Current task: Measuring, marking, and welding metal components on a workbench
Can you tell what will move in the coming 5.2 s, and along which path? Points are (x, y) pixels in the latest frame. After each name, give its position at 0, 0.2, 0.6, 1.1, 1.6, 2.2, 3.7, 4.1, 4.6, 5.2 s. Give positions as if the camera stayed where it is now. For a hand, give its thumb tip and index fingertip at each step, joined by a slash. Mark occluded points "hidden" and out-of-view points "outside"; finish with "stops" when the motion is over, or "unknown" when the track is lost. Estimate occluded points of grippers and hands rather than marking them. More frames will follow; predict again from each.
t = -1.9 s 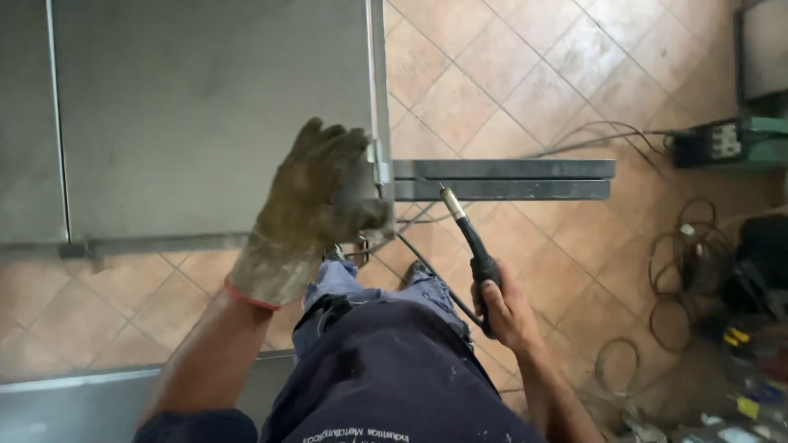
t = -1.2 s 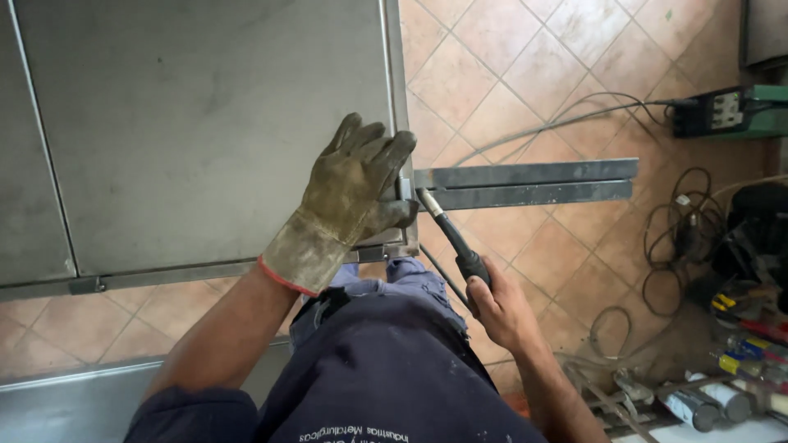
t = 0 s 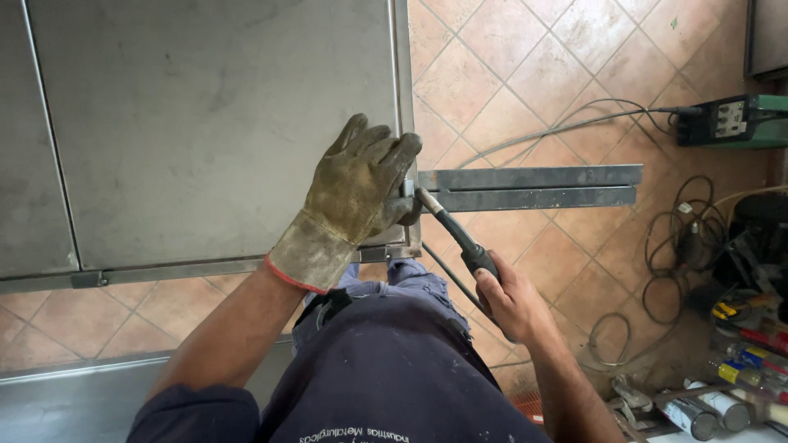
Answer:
MIG welding torch: (469, 250) (470, 249) (467, 251) (469, 250) (472, 249) (479, 247) (491, 125) (508, 117) stops
leather welding glove with red trim: (348, 201) (334, 208) (336, 218) (346, 204) (346, 206) (345, 207) (448, 320) (256, 420) outside outside
small steel barrel hinge: (406, 186) (404, 180) (407, 184) (407, 185) (408, 185) (407, 184) (405, 167) stops
left hand: (410, 205)/(417, 139) (409, 214)/(402, 136) (404, 226)/(403, 148) (413, 214)/(418, 140) (409, 207)/(417, 139) (408, 210)/(412, 136) (561, 300)/(524, 228) (323, 380)/(336, 300) outside/(7, 422) outside
right hand: (480, 273)/(476, 281) (481, 274)/(477, 282) (478, 276)/(476, 282) (478, 276)/(476, 283) (478, 270)/(476, 280) (485, 271)/(478, 282) (533, 177)/(529, 151) (384, 292)/(381, 230) (113, 237)/(126, 246) outside

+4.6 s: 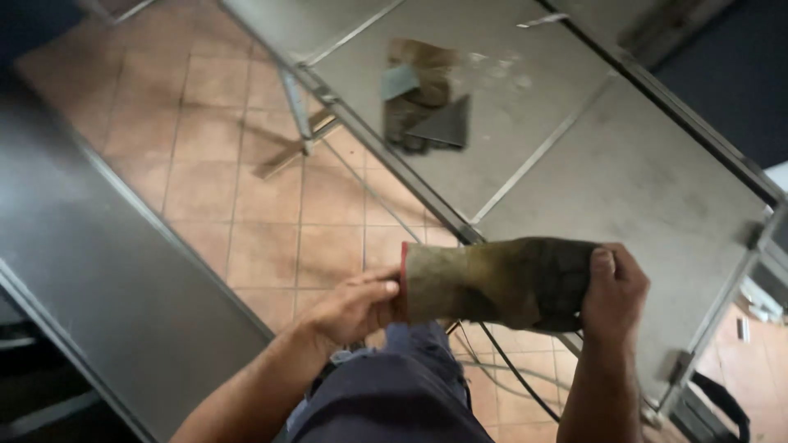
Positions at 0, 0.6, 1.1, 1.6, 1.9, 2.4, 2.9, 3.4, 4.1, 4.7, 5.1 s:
leather welding glove with red trim: (499, 285) outside (480, 78) (480, 78) (480, 78) (480, 78) (480, 78) hidden hidden hidden hidden
yellow tape measure: hidden outside outside (440, 13) (407, 91) (414, 314) outside outside outside outside outside
metal scriber with red cap: (542, 20) (542, 20) (684, 207) (625, 296) (404, 249) (376, 423) outside outside outside outside outside
left hand: (398, 289)/(422, 271) (342, 68)/(354, 60) (382, 35)/(405, 10) (427, 63)/(461, 70) (420, 99)/(428, 154) (402, 320)/(420, 340) outside outside outside outside outside
right hand: (603, 255)/(589, 261) (486, 92)/(488, 95) (645, 185)/(660, 185) (585, 297)/(616, 298) (354, 205)/(366, 208) (367, 393)/(376, 388) outside outside outside outside outside

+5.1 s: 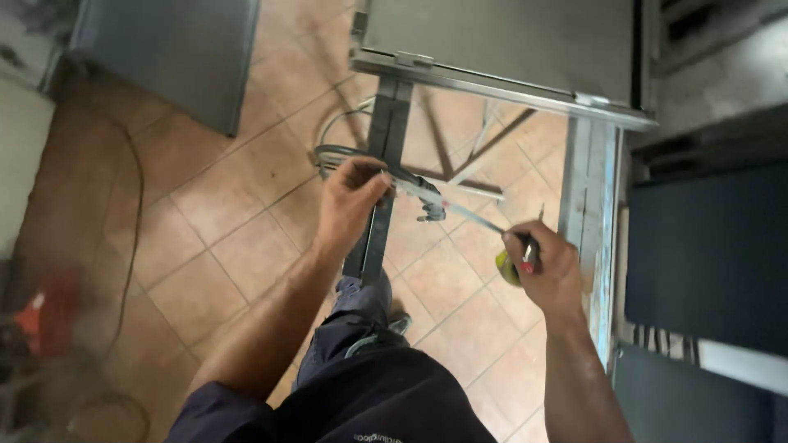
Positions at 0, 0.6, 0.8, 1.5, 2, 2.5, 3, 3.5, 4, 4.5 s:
yellow tape measure: (510, 265) (499, 142) (492, 117) (491, 106) (495, 118) (493, 115) (492, 102) (512, 137) (578, 193) (600, 209)
metal scriber with red cap: (533, 247) (514, 133) (504, 111) (503, 101) (505, 106) (501, 106) (503, 104) (527, 116) (607, 173) (629, 193)
small steel barrel hinge: (414, 60) (414, 60) (414, 60) (414, 60) (420, 66) (437, 68) (437, 68) (437, 68) (431, 74) (438, 74)
left hand: (387, 178)/(382, 166) (352, 67)/(346, 68) (348, 60)/(343, 63) (352, 60)/(345, 58) (402, 69)/(397, 63) (371, 31)/(368, 31) (353, 62)/(346, 58) (407, 52)/(404, 35) (419, 86)/(419, 69) (425, 80)/(425, 69)
right hand: (504, 238)/(505, 236) (494, 123)/(499, 124) (487, 99)/(491, 101) (488, 95)/(494, 95) (490, 95)/(493, 95) (490, 95)/(492, 96) (492, 92)/(493, 93) (506, 108)/(507, 106) (582, 163)/(575, 166) (605, 179)/(596, 180)

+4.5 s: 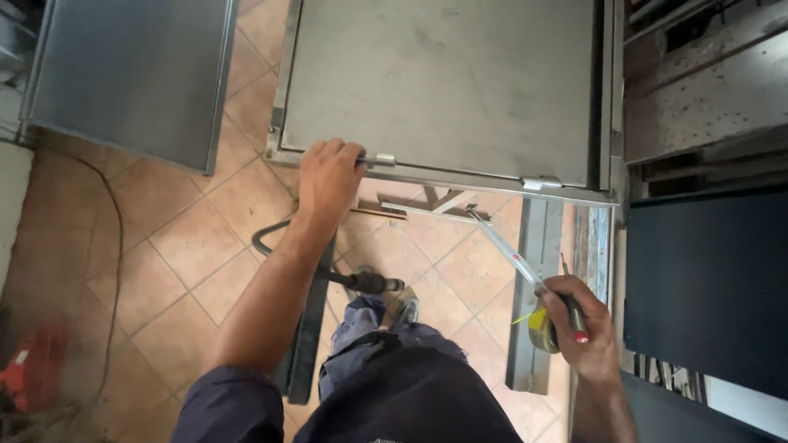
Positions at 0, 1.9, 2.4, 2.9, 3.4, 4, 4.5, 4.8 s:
yellow tape measure: (543, 329) (555, 276) (569, 307) (513, 319) (465, 246) (481, 231) (497, 242) (503, 245)
metal scriber with red cap: (574, 314) (585, 250) (610, 291) (547, 295) (495, 223) (508, 204) (524, 217) (531, 223)
triangular metal square: hidden outside (348, 162) (222, 226) (297, 182) (318, 172) (324, 162) (328, 150)
small steel barrel hinge: (376, 159) (390, 146) stops
left hand: (362, 166)/(360, 155) outside (333, 151)/(321, 131) (199, 246)/(201, 229) (307, 194)/(289, 184) (324, 199)/(305, 191) (332, 189)/(327, 193) (341, 176)/(332, 182)
right hand: (548, 295)/(540, 292) (573, 273)/(564, 263) (580, 275)/(571, 270) (519, 284)/(509, 283) (464, 206)/(459, 209) (475, 196)/(471, 195) (493, 207)/(488, 206) (501, 212)/(495, 211)

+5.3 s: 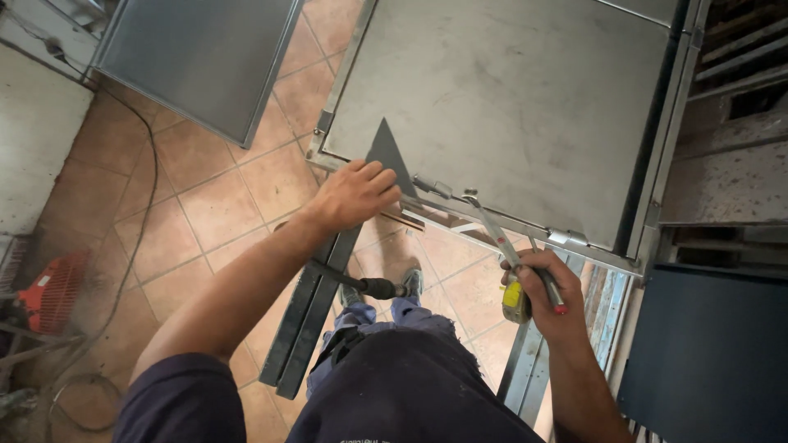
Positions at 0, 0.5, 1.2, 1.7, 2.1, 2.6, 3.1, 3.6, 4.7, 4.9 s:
yellow tape measure: (516, 300) (503, 288) (452, 247) (464, 229) (468, 233) (467, 230) (467, 230) (465, 230) (453, 249) (427, 298)
metal scriber with red cap: (550, 287) (527, 270) (462, 223) (473, 211) (477, 220) (477, 223) (477, 223) (476, 225) (466, 244) (435, 266)
triangular metal square: (388, 161) (408, 163) (408, 163) (408, 163) (408, 163) (400, 160) (393, 156) stops
left hand: (395, 194)/(387, 195) (431, 236)/(418, 199) (341, 180)/(341, 167) (320, 154)/(317, 152) (374, 202)/(373, 206) (389, 180)/(405, 200) (381, 177)/(397, 196) (381, 175)/(395, 194) (375, 215)/(378, 199) (379, 258)/(382, 243)
right hand: (520, 269)/(514, 267) (501, 255)/(499, 253) (437, 217)/(441, 213) (455, 200)/(460, 197) (459, 210)/(469, 206) (461, 211)/(470, 209) (461, 211)/(469, 208) (460, 211)/(468, 210) (448, 232)/(449, 229) (399, 280)/(412, 255)

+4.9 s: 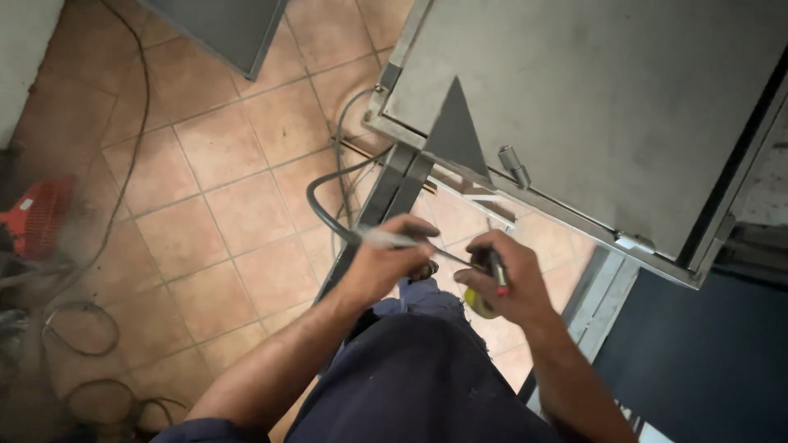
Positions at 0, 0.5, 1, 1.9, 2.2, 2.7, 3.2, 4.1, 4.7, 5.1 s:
yellow tape measure: (479, 299) (406, 263) (372, 228) stops
metal scriber with red cap: (496, 268) (481, 268) (543, 191) (445, 89) (438, 90) (438, 84) (459, 53) (441, 83) (442, 81) (450, 75)
left hand: (434, 252)/(437, 235) (419, 275)/(415, 237) (439, 240)/(430, 227) (458, 155)/(468, 194) (457, 155)/(469, 194) (456, 156)/(468, 194) (449, 151)/(463, 192) stops
right hand: (455, 279)/(469, 252) (468, 258)/(456, 231) (511, 190)/(511, 188) (426, 87)/(436, 102) (421, 96)/(434, 108) (416, 89)/(437, 106) (446, 59)/(459, 71) (429, 98)/(425, 96) (436, 97)/(429, 90) (444, 89)/(436, 86)

